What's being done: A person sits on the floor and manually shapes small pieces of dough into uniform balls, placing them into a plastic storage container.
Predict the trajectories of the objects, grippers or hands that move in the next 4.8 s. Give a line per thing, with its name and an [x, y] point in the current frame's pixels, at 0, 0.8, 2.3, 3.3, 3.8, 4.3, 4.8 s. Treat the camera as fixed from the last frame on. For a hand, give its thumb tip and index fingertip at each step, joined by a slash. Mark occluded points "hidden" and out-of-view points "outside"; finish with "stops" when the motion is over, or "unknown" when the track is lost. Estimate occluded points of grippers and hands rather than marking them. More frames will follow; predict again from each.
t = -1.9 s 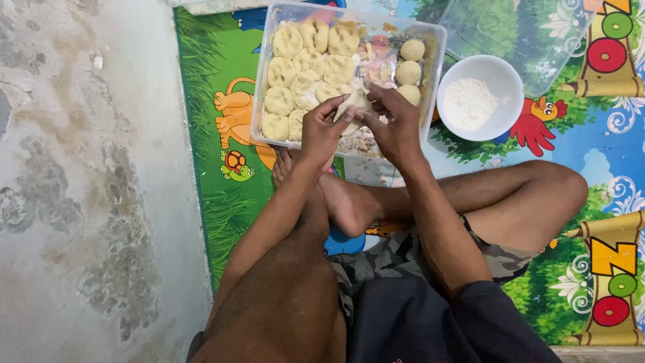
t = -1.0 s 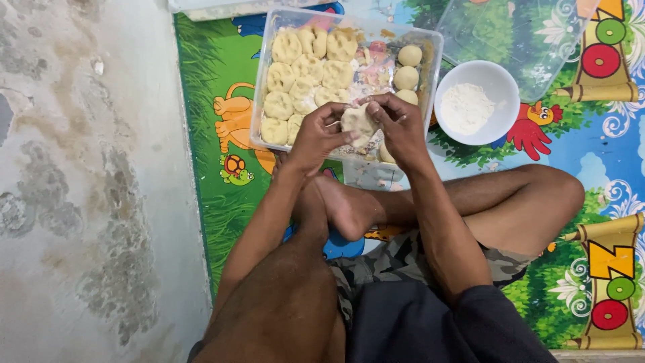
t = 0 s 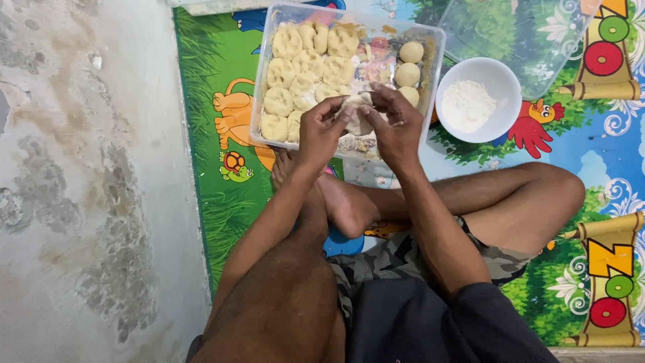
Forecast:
pale dough piece: [358, 113] [357, 116] [349, 115] [359, 121] [357, 112] [366, 125] [353, 126]
left hand: [349, 110]/[348, 99] [349, 116]/[351, 107] [350, 112]/[340, 109] [374, 130]/[357, 108] [361, 121]/[359, 119] [358, 120]/[351, 113] [357, 131]/[349, 120]
right hand: [363, 109]/[375, 84] [357, 115]/[358, 102] [341, 128]/[350, 101] [365, 128]/[374, 135] [358, 117]/[366, 105] [358, 121]/[371, 124] [359, 136]/[360, 103]

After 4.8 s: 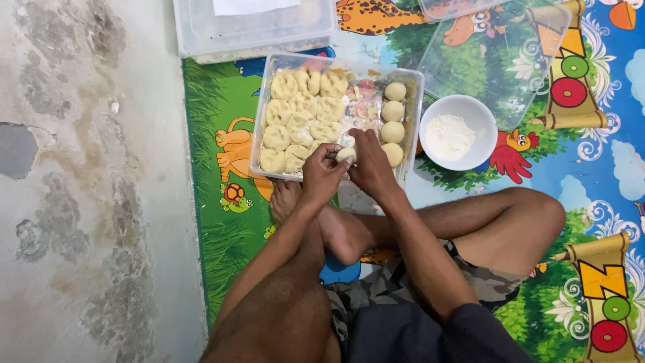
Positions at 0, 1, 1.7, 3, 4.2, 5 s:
pale dough piece: [346, 154] [337, 152] [346, 152] [340, 138] stops
left hand: [349, 159]/[342, 149] [327, 154]/[327, 146] [355, 164]/[340, 145] [339, 148]/[333, 137] [331, 140]/[336, 140] [345, 158]/[334, 139]
right hand: [352, 163]/[350, 133] [349, 162]/[344, 137] [347, 158]/[345, 143] [339, 147]/[348, 127] [342, 163]/[342, 132] [347, 145]/[348, 135]

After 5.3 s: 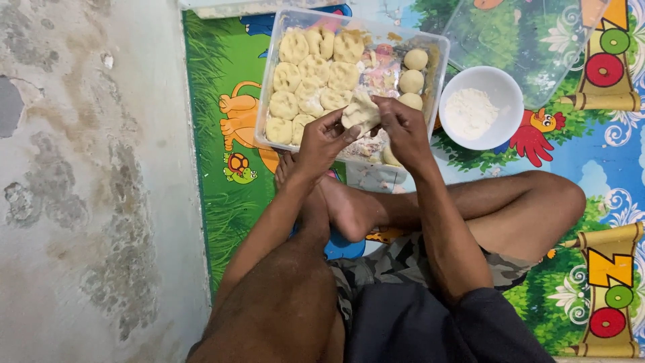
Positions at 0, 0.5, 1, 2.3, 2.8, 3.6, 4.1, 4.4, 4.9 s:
pale dough piece: [361, 113] [357, 116] [357, 121] [358, 132] [357, 128] [360, 128] [354, 131] [352, 132] [356, 127]
left hand: [360, 130]/[354, 108] [355, 124]/[349, 109] [345, 115]/[349, 114] [349, 119]/[353, 119] [354, 126]/[353, 117] [359, 126]/[357, 122] [349, 124]/[350, 117] [358, 130]/[351, 116] [357, 134]/[352, 120]
right hand: [383, 107]/[371, 100] [373, 115]/[368, 101] [372, 115]/[363, 109] [363, 121]/[367, 112] [365, 111]/[361, 111] [358, 130]/[364, 116] [361, 122]/[359, 120] [363, 118]/[361, 114] [363, 118]/[368, 113]

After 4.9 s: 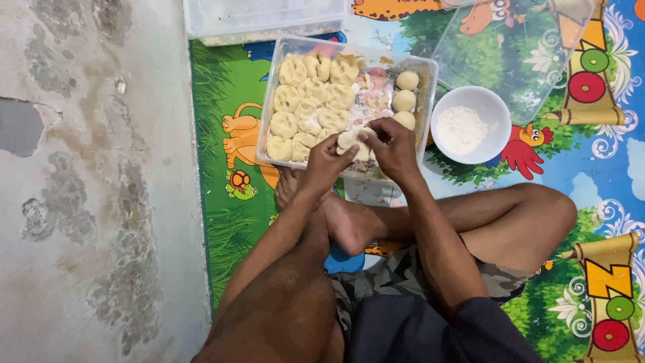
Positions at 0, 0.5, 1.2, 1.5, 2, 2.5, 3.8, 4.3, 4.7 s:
left hand: [356, 149]/[351, 136] [354, 149]/[346, 133] [363, 156]/[355, 134] [358, 149]/[348, 136] [349, 144]/[348, 137] [346, 146]/[346, 140] [351, 144]/[344, 135] [365, 158]/[357, 137] [340, 133]/[343, 133]
right hand: [362, 134]/[366, 129] [361, 141]/[364, 122] [365, 142]/[371, 120] [362, 136]/[363, 120] [357, 148]/[358, 129] [358, 153]/[361, 137] [361, 135]/[367, 128] [373, 122]/[370, 137] [351, 145]/[351, 133]

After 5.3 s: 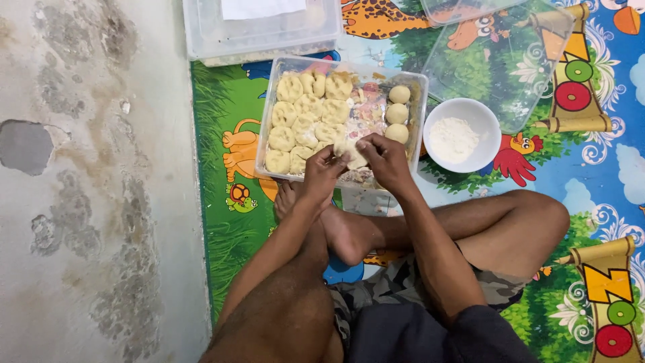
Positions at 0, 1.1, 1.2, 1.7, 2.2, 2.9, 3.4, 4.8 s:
left hand: [346, 155]/[345, 148] [345, 151]/[339, 146] [344, 151]/[338, 143] [345, 163]/[344, 148] [348, 151]/[346, 146] [346, 155]/[336, 147] [356, 168]/[350, 166] [350, 159]/[348, 150]
right hand: [360, 143]/[357, 148] [348, 158]/[351, 142] [347, 162]/[353, 141] [359, 160]/[360, 149] stops

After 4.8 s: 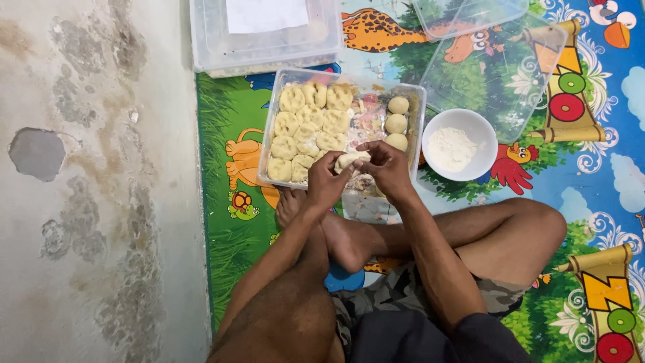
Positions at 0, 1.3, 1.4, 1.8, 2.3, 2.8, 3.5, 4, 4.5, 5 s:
pale dough piece: [352, 159] [341, 154] [343, 154] [344, 148] [350, 145] [348, 143] [347, 157] [351, 155] [350, 150] [346, 148]
left hand: [351, 165]/[349, 157] [338, 149]/[337, 143] [334, 149]/[340, 144] [323, 144]/[341, 151] [334, 143]/[331, 130] [344, 149]/[336, 137] [350, 156]/[347, 139] [345, 157]/[346, 141] [352, 159]/[340, 138] [343, 149]/[337, 139]
right hand: [357, 164]/[361, 148] [340, 163]/[353, 145] [341, 166]/[348, 150] [347, 157]/[357, 140] [362, 150]/[362, 139] [343, 159]/[358, 143] [355, 159]/[356, 150] [358, 152]/[357, 147] [357, 154]/[361, 145] [348, 163]/[357, 129]

